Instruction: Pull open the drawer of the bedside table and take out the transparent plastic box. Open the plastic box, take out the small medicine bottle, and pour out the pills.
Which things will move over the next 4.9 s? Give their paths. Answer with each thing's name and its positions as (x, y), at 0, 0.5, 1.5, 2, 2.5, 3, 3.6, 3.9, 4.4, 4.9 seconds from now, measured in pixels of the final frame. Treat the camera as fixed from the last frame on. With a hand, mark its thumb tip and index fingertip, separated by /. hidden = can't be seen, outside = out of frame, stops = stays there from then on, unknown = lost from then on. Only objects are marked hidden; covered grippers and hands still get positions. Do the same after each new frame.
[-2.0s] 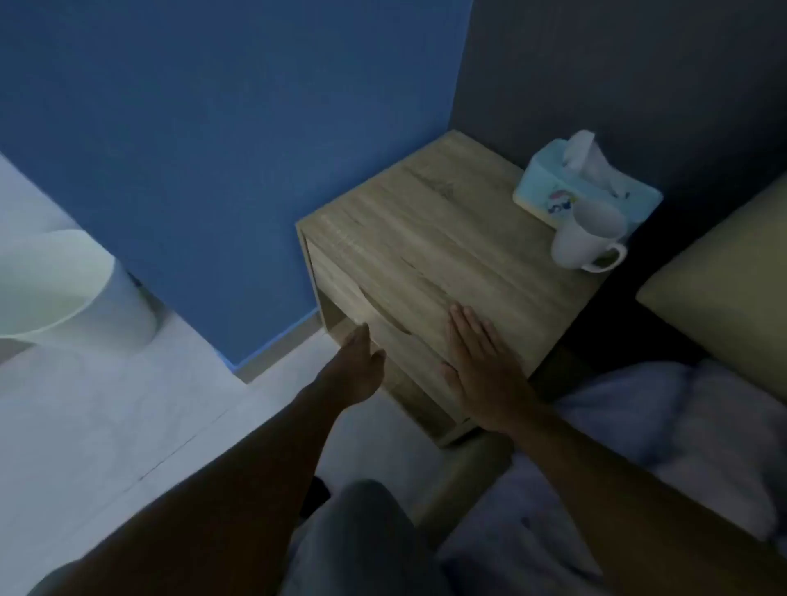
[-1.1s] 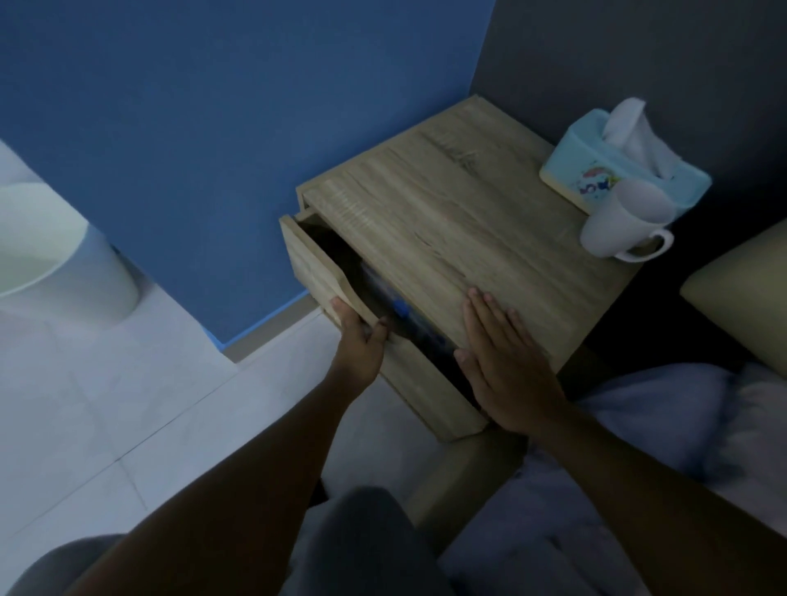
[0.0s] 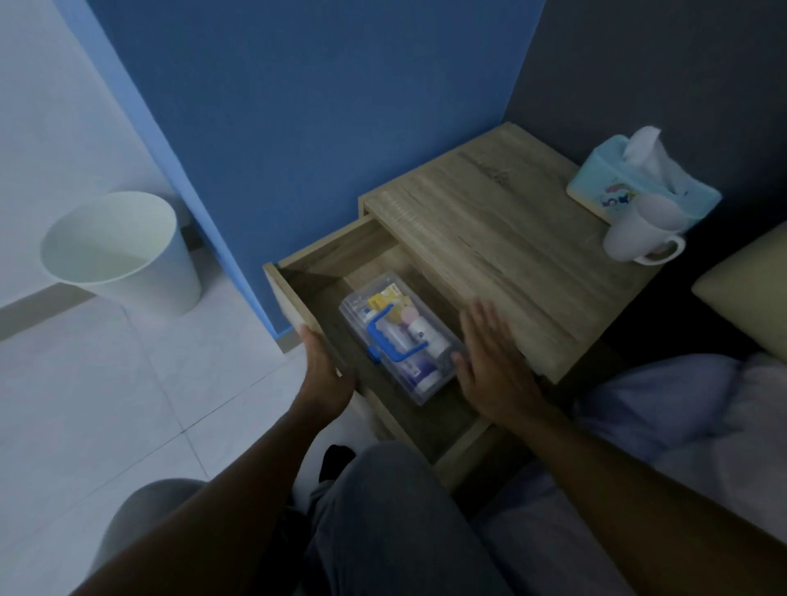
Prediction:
wooden drawer: (375, 362) (413, 342) stops
transparent plastic box with blue handle: (401, 338) (402, 331) (448, 214) (482, 204) (477, 201) (477, 201) (476, 203) (490, 201) (480, 208) (479, 209)
pink bottle cap: (407, 315) (407, 315) (407, 315) (407, 315) (407, 315) (407, 315) (407, 315) (407, 315) (407, 315) (478, 159)
left hand: (367, 353)/(315, 304) (374, 310)/(359, 282) (394, 175)/(372, 186) (433, 177)/(413, 181) (440, 239)/(433, 248) (467, 220)/(455, 241) (417, 259)/(414, 224) (413, 242)/(418, 177) (414, 248)/(421, 193) (415, 247)/(422, 193)
right hand: (454, 351)/(466, 308) (429, 350)/(466, 329) (506, 198)/(508, 225) (542, 187)/(539, 211) (494, 240)/(531, 184) (495, 250)/(533, 183) (503, 261)/(532, 179) (556, 182)/(570, 136) (557, 192)/(557, 183) (485, 175)/(481, 162)

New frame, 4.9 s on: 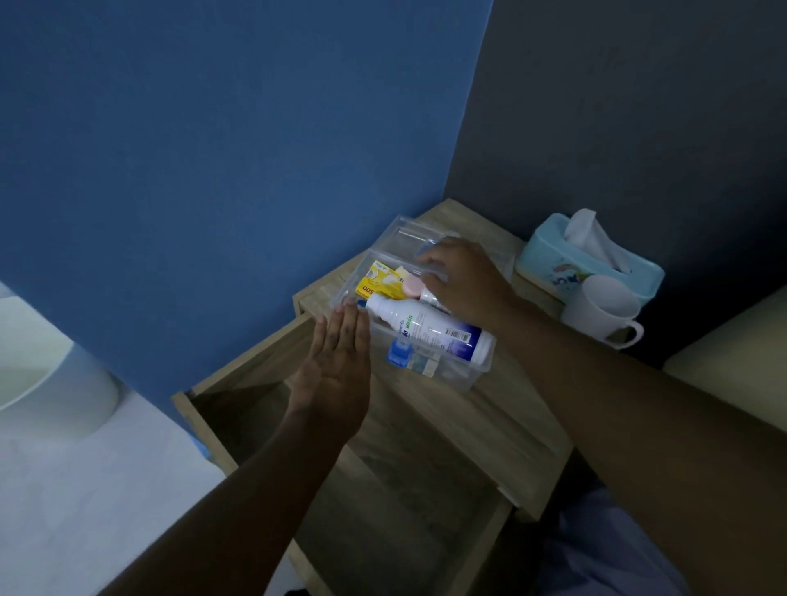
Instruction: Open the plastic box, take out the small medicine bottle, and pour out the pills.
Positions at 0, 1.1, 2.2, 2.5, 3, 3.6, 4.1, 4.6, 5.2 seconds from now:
small clear pill bottle: (412, 289) (449, 317) (481, 457) (472, 413) (526, 412) (496, 424) stops
pink bottle cap: (412, 284) (457, 302) (506, 444) (543, 353) (603, 394) (532, 441) (532, 449) stops
left hand: (356, 363)/(359, 301) (428, 296)/(450, 304) (460, 410)/(504, 425) (453, 406)/(484, 412) (515, 420)/(526, 384) (509, 430)/(499, 405) (501, 449)/(488, 410) (479, 440)/(458, 398) (471, 430)/(460, 397)
right hand: (428, 274)/(421, 259) (450, 323)/(441, 283) (467, 456)/(468, 396) (542, 390)/(502, 308) (580, 409)/(612, 395) (528, 453)/(535, 434) (544, 453)/(553, 415) (594, 321)/(639, 289) (574, 314)/(619, 285)

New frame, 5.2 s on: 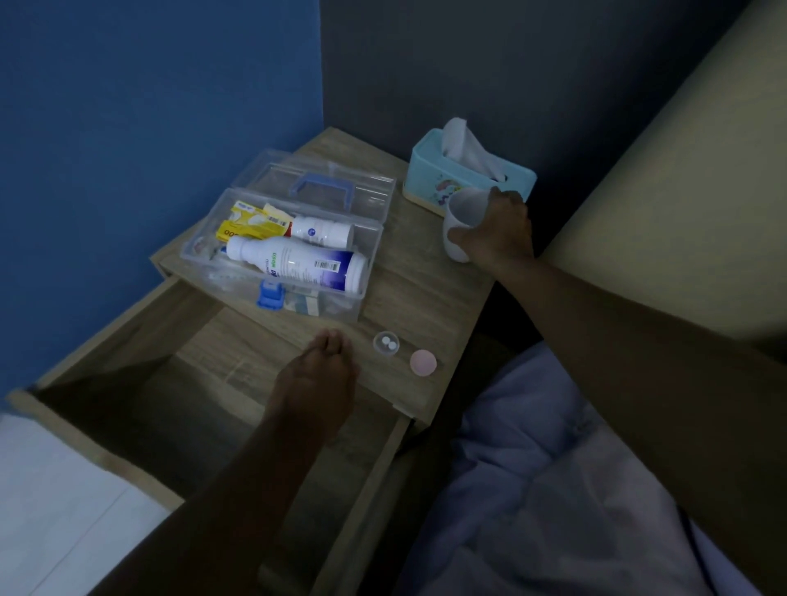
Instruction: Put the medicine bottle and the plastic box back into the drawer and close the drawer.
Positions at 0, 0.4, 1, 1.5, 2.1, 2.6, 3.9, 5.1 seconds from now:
transparent plastic box with blue handle: (290, 249) (290, 249) (290, 249) (294, 253) (298, 252) (271, 249) (279, 253) (282, 250)
white mug: (469, 224) (439, 273) (429, 291) (415, 286) stops
left hand: (359, 358)/(349, 329) (356, 361)/(347, 328) (321, 365)/(320, 351) (198, 305)/(183, 233) (213, 307)/(191, 235) (193, 287)/(153, 200) (263, 331)/(245, 284) (271, 306)/(256, 281)
right hand: (449, 228)/(489, 192) (422, 290)/(459, 238) (402, 312)/(446, 246) (336, 193)/(361, 175) (393, 120)/(411, 141) (327, 266)/(334, 223) (323, 286)/(326, 257) (322, 284)/(326, 258)

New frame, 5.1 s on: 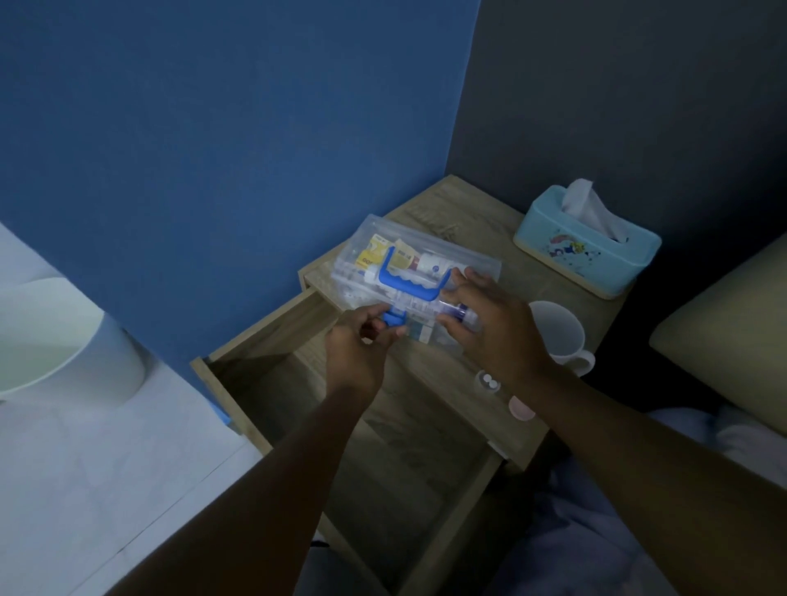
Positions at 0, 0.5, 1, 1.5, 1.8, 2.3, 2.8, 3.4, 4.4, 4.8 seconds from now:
wooden drawer: (366, 442) (366, 442) (366, 442) (366, 442) (366, 442) (366, 442) (366, 442) (366, 442) (306, 479) (333, 446)
transparent plastic box with blue handle: (414, 283) (415, 279) (414, 279) (412, 280) (411, 278) (354, 318) (310, 423) (330, 423) (330, 435) (330, 435)
left hand: (400, 329)/(390, 306) (390, 323)/(386, 302) (393, 316)/(389, 303) (360, 308)/(330, 286) (354, 242)/(351, 262) (286, 258)/(289, 265) (277, 356)/(265, 355) (303, 380)/(298, 372) (291, 457)/(222, 399) (313, 432)/(288, 397)
right hand: (445, 318)/(451, 295) (445, 317)/(453, 290) (445, 316)/(452, 288) (452, 290)/(455, 286) (462, 257)/(494, 257) (431, 289)/(451, 301) (394, 395)/(406, 393) (406, 421)/(416, 410) (451, 424)/(429, 360) (449, 416)/(431, 359)

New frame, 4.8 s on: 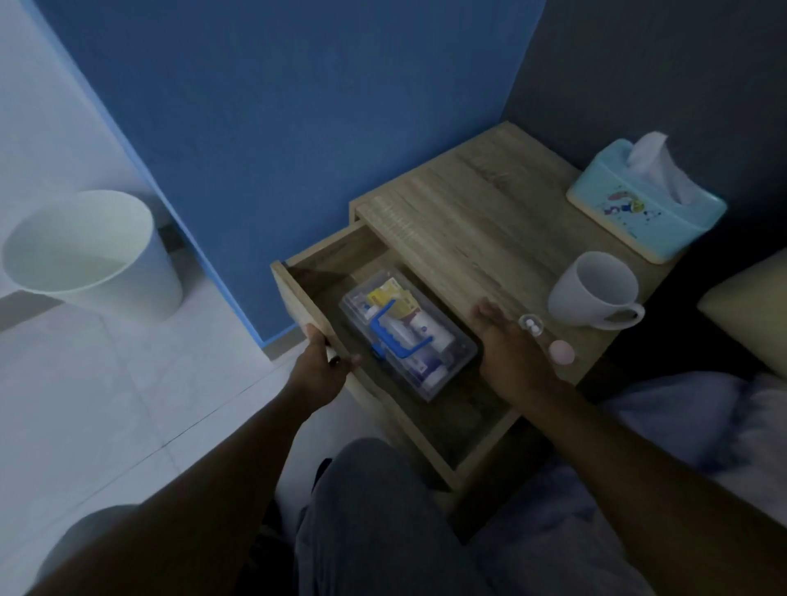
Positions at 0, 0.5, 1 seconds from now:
wooden drawer: (381, 365) (415, 330) (428, 318)
left hand: (357, 355)/(333, 322) (412, 312)/(376, 283) (433, 298)/(397, 270)

